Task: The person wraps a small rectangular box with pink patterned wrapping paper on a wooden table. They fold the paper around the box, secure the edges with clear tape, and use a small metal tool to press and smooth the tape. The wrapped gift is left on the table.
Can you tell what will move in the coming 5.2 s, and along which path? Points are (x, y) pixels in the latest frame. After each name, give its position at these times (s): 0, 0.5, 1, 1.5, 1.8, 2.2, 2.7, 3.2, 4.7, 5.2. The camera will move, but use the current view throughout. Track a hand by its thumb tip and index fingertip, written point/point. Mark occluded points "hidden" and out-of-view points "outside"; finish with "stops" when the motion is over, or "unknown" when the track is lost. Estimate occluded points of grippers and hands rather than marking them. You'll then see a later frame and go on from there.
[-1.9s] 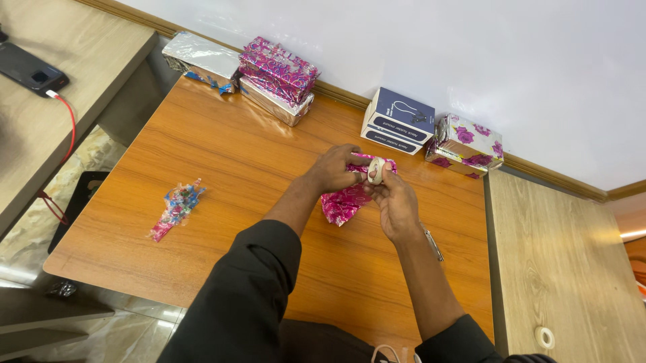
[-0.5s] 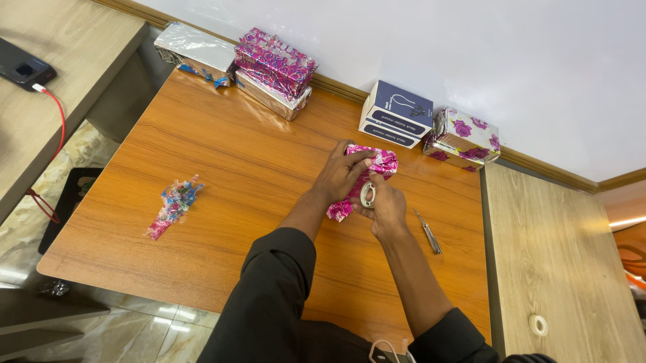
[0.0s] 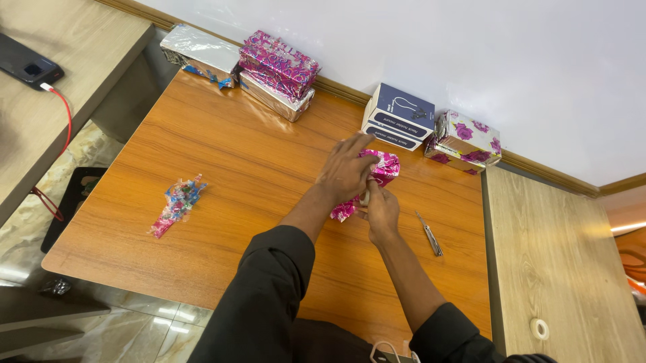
box in shiny pink heart-patterned paper: (365, 182) (366, 179) (369, 178) (372, 177) (359, 175) (359, 171) (358, 167) (354, 169) (357, 167) (362, 169)
small metal cutter tool: (430, 237) (430, 237) (430, 237) (393, 220) (386, 226) (393, 196) (374, 183) (369, 180) hidden hidden
left hand: (369, 169)/(376, 160) (373, 173)/(378, 157) (366, 174)/(374, 162) (368, 173)/(375, 162) (376, 185)/(373, 181) (375, 183)/(373, 157) (367, 174)/(372, 154) (371, 174)/(369, 149) (360, 166)/(367, 151) (363, 169)/(370, 153)
right hand: (372, 178)/(361, 192) (371, 178)/(363, 187) (400, 220)/(419, 219) (389, 229)/(395, 216) (384, 211)/(378, 203) (381, 185)/(380, 175) (380, 186)/(368, 173) (376, 180)/(366, 168) (366, 178)/(366, 177) (369, 194)/(365, 189)

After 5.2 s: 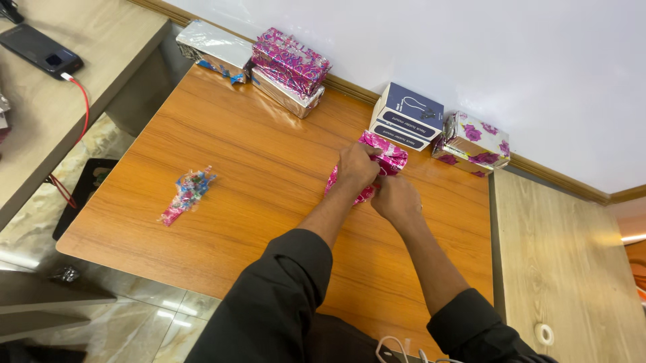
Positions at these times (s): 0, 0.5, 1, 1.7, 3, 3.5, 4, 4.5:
left hand: (371, 165)/(379, 151) (368, 167)/(374, 151) (372, 166)/(377, 152) (373, 162)/(379, 153) (366, 165)/(375, 153) (362, 187)/(380, 150) (362, 186)/(378, 150) (359, 177)/(374, 150)
right hand: (376, 191)/(372, 186) (374, 168)/(381, 149) (375, 164)/(383, 151) (375, 162)/(383, 153) (374, 164)/(382, 157) (371, 167)/(387, 154) (374, 161)/(385, 154) (371, 172)/(384, 152)

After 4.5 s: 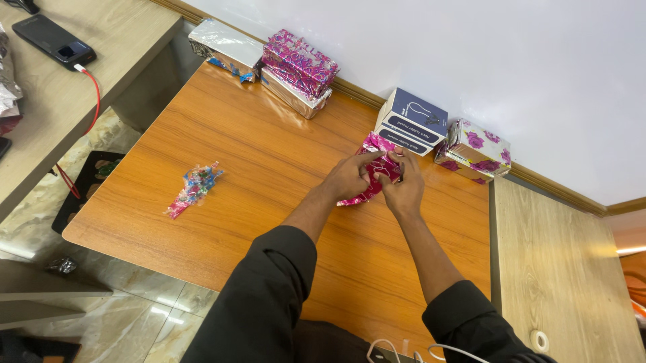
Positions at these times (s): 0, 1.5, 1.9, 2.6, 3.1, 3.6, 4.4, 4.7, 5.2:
small metal cutter tool: (400, 169) (399, 173) (401, 173) (428, 206) (402, 222) (413, 230) stops
left hand: (363, 179)/(379, 153) (378, 165)/(366, 171) (375, 168)/(357, 180) (366, 207)/(368, 195) (369, 216)/(369, 207) (370, 221)/(367, 199) (356, 208)/(355, 191) (355, 199)/(353, 189) (352, 190)/(355, 181)
right hand: (375, 174)/(389, 155) (384, 173)/(390, 152) (385, 175)/(389, 153) (404, 208)/(425, 189) (401, 228)/(405, 212) (368, 226)/(361, 212) (355, 223)/(354, 206) (354, 220)/(353, 211) (360, 214)/(360, 209)

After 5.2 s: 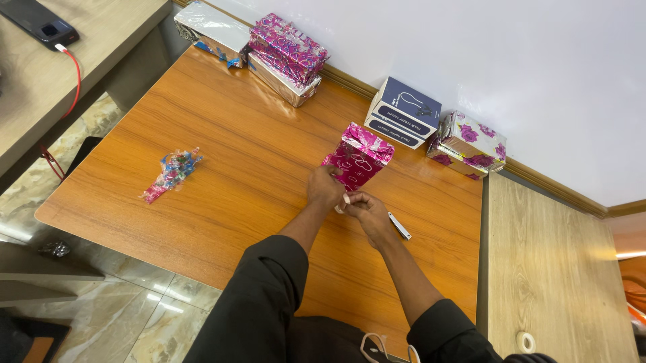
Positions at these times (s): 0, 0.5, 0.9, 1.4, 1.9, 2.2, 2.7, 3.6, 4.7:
box in shiny pink heart-patterned paper: (357, 159) (357, 159) (357, 159) (357, 159) (357, 159) (357, 159) (357, 159) (363, 166) (352, 175)
clear tape roll with white core: (342, 204) (349, 204) (347, 205) (346, 204) (347, 203) (348, 207) (343, 211) (381, 211) (380, 213)
left hand: (337, 181)/(340, 172) (335, 180)/(340, 175) (343, 190)/(338, 178) (337, 192)/(336, 178) (337, 183)/(338, 173) (335, 186)/(335, 176) (339, 185)/(336, 183) (347, 174)/(325, 144) (362, 142)/(337, 124)
right hand: (344, 207)/(344, 201) (344, 199)/(346, 193) (343, 201)/(346, 194) (341, 202)/(344, 195) (345, 199)/(346, 193) (339, 201)/(344, 197) (339, 206)/(343, 200) (384, 210)/(390, 208) (365, 183)/(377, 155)

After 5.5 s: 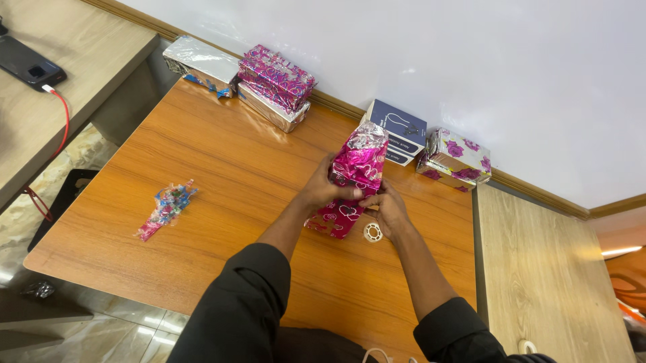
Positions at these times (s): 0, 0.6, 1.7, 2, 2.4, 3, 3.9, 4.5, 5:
box in shiny pink heart-patterned paper: (352, 182) (363, 163) (356, 174) stops
left hand: (357, 194)/(341, 155) (364, 185)/(347, 153) (341, 186)/(344, 158) (342, 188)/(352, 162) (339, 184)/(349, 160) stops
right hand: (365, 203)/(366, 177) (376, 180)/(377, 162) (371, 190)/(361, 182) (367, 179)/(378, 182) (398, 184)/(400, 182) (375, 190)/(367, 183) (376, 200)/(367, 194) (369, 205)/(372, 200) (369, 186)/(371, 180)

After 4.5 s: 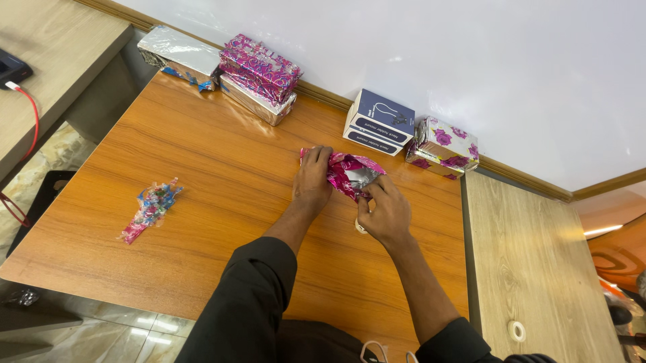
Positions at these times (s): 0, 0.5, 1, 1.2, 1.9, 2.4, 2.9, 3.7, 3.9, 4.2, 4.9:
box in shiny pink heart-patterned paper: (345, 172) (345, 171) (344, 175) (348, 176) (361, 163) (361, 169) (356, 170) (356, 171) (354, 173) (352, 173) (343, 173)
left hand: (329, 177)/(331, 149) (330, 177)/(335, 149) (331, 180)/(336, 152) (331, 173)/(333, 147) (344, 172)/(350, 138) (361, 153)/(364, 151) (357, 148)/(357, 148) (351, 143)/(344, 142) (352, 148)/(347, 143) (352, 166)/(340, 149) (339, 152)/(332, 154)
right hand: (361, 199)/(363, 194) (360, 179)/(362, 174) (365, 169)/(362, 167) (397, 165)/(396, 159) (359, 180)/(380, 155) (368, 167)/(364, 168) (366, 163)/(362, 162) (365, 156)/(355, 158) (365, 161)/(356, 160) (362, 162)/(353, 157) (347, 165)/(343, 165)

